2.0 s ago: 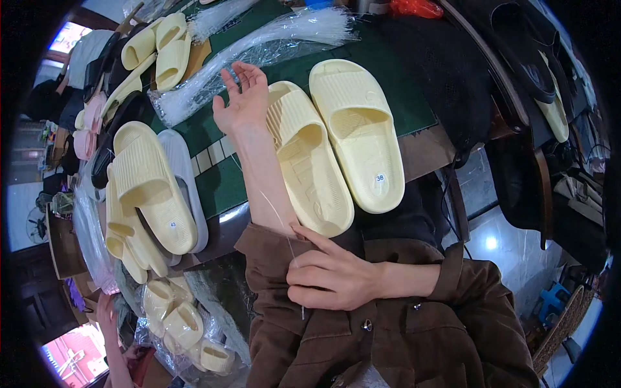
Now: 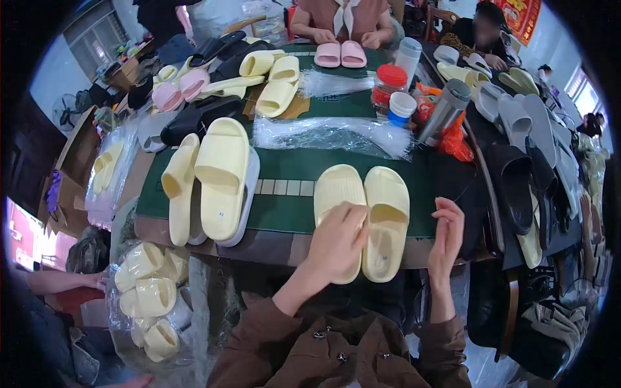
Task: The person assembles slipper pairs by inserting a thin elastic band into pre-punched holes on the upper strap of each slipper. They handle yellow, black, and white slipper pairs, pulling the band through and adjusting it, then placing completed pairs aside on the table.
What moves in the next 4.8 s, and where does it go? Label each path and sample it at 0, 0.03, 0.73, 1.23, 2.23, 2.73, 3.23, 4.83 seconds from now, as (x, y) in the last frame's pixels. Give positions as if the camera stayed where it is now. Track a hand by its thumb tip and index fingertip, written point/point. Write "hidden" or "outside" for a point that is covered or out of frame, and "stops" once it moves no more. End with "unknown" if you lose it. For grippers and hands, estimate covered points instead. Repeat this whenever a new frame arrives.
pair of pale yellow slippers: (364, 219) (364, 219) (349, 211) (334, 214) (336, 215) (335, 215) (332, 213) (329, 217)
pair of black slippers: (519, 184) (519, 184) (519, 184) (519, 184) (519, 184) (523, 179) (469, 172) (379, 204)
left hand: (368, 227)/(369, 204) (368, 235)/(369, 208) (362, 238)/(355, 204) (342, 231)/(342, 205) (344, 232)/(342, 213) (354, 233)/(346, 210) stops
right hand: (443, 218)/(437, 216) (437, 216)/(430, 214) (402, 201)/(396, 199) (394, 208)/(388, 206) (540, 189)/(548, 168) (541, 161)/(543, 148) (526, 152)/(519, 125) (410, 189)/(411, 167)

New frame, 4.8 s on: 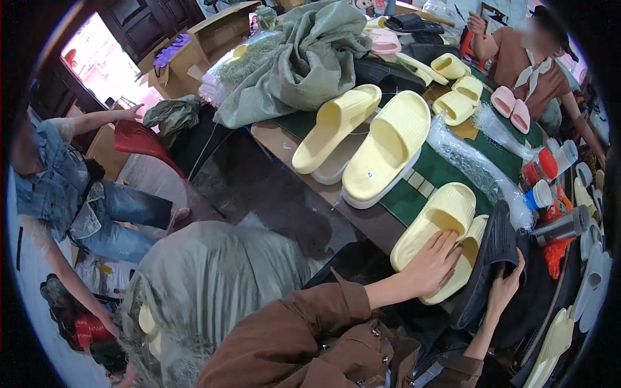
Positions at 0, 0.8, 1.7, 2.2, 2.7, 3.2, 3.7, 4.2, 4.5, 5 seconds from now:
pair of pale yellow slippers: (442, 241) (435, 228) (422, 202) (417, 201) (390, 179) (377, 164) (379, 163) (376, 162) (383, 164) (391, 166)
pair of black slippers: (493, 262) (492, 261) (495, 266) (492, 265) (493, 265) (494, 265) (495, 267) (493, 268) (489, 270) (457, 254)
left hand: (451, 269)/(460, 246) (441, 252)/(451, 231) (420, 222)/(431, 201) (419, 215)/(427, 198) (389, 189)/(396, 176) (374, 171)/(382, 160) (374, 172)/(380, 161) (370, 172)/(379, 161) (366, 172)/(376, 159) (434, 253)/(451, 235)
right hand: (505, 264)/(518, 248) (502, 265)/(513, 248) (497, 264)/(509, 245) (497, 263)/(510, 244) (497, 263)/(508, 245) (496, 263)/(509, 245) (495, 263)/(509, 244) (491, 263)/(508, 243) (489, 263)/(506, 244) (455, 250)/(484, 228)

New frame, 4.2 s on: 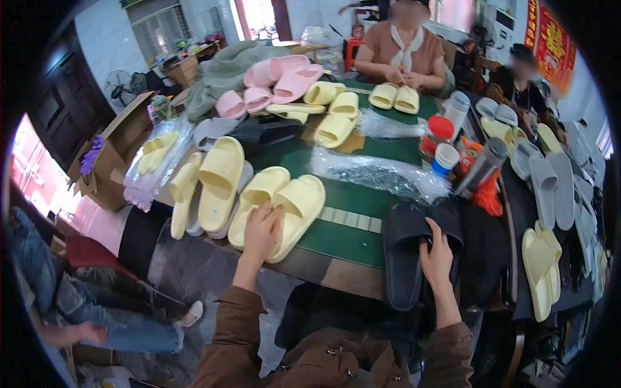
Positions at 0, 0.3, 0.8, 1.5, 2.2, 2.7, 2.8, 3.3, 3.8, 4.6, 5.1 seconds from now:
pair of black slippers: (420, 247) (418, 251) (389, 252) (386, 254) (381, 257) stops
left hand: (278, 222)/(281, 209) (272, 223)/(276, 209) (357, 264)/(364, 241) (376, 274)/(372, 244) (378, 279)/(369, 255) stops
right hand: (426, 242)/(431, 217) (424, 243)/(430, 219) (380, 251)/(397, 219) (416, 258)/(426, 240) (481, 192)/(475, 172) (483, 184)/(466, 171) (462, 199)/(452, 192) (446, 192)/(456, 185) (447, 189)/(446, 186) (452, 190)/(453, 185) (448, 185)/(447, 181)

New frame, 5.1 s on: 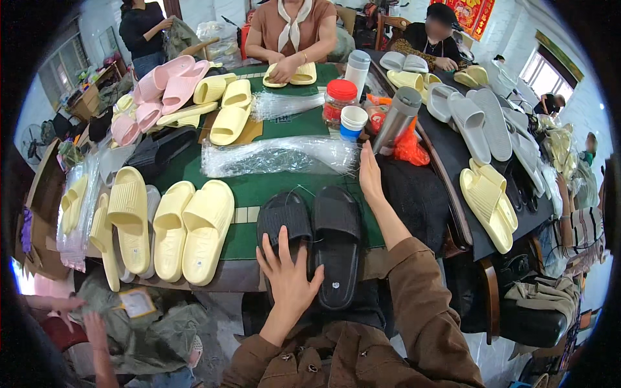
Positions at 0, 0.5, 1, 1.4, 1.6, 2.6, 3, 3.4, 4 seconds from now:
pair of black slippers: (311, 244) (311, 245) (322, 246) stops
thin clear plastic tie: hidden (372, 162) (343, 204) (343, 266) (328, 287) (348, 278) (344, 278) (339, 274) (338, 265)
left hand: (318, 267)/(301, 247) (318, 266)/(301, 247) (331, 265)/(315, 244) (312, 278)/(307, 260) (305, 269)/(302, 249) (294, 282)/(304, 275) (328, 301)/(335, 297) (338, 310)/(344, 304) (317, 294)/(327, 287)
right hand: (361, 147)/(360, 143) (372, 155)/(358, 160) (351, 211)/(343, 205) (360, 267)/(353, 265) (343, 295)/(335, 293) (361, 274)/(354, 276) (353, 273)/(340, 264) (341, 269)/(333, 261) (345, 264)/(336, 258)

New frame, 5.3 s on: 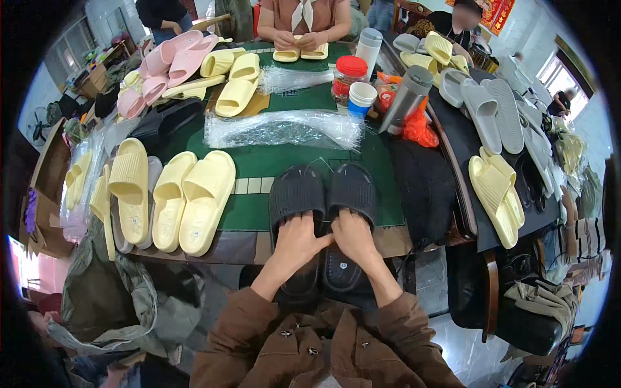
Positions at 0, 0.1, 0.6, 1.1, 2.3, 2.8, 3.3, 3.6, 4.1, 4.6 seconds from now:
left hand: (334, 239)/(308, 213) (332, 236)/(310, 219) (329, 230)/(309, 217) (336, 221)/(319, 218) (338, 221)/(321, 220) (339, 221)/(322, 216) (315, 175)/(312, 165) (326, 159)/(323, 157) (316, 153)/(318, 156) (316, 157)/(317, 159)
right hand: (337, 220)/(341, 218) (337, 220)/(342, 217) (339, 219)/(341, 217) (347, 225)/(343, 210) (311, 159)/(313, 156) (316, 160)/(315, 157) (328, 149)/(332, 147) (328, 151)/(332, 150) (326, 154)/(324, 152) (325, 156)/(323, 153)

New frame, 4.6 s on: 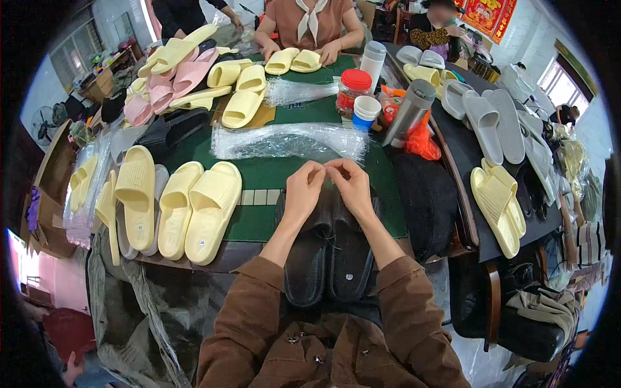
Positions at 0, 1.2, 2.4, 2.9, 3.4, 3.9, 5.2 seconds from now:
pair of pale yellow slippers: (498, 206) (498, 206) (498, 206) (498, 206) (498, 206) (498, 206) (484, 216)
thin clear plastic tie: (324, 166) (335, 165) (342, 163) (420, 161) hidden hidden hidden
left hand: (322, 170)/(323, 172) (325, 174)/(326, 167) (317, 174)/(316, 157) (316, 174)/(323, 166) (319, 175)/(325, 170) (319, 175)/(326, 171) (312, 227)/(318, 224)
right hand: (331, 169)/(329, 166) (343, 162)/(338, 161) (385, 152)/(380, 149) (465, 187)/(465, 182) (525, 232)/(525, 225) (543, 228)/(541, 221) (495, 215)/(498, 212)

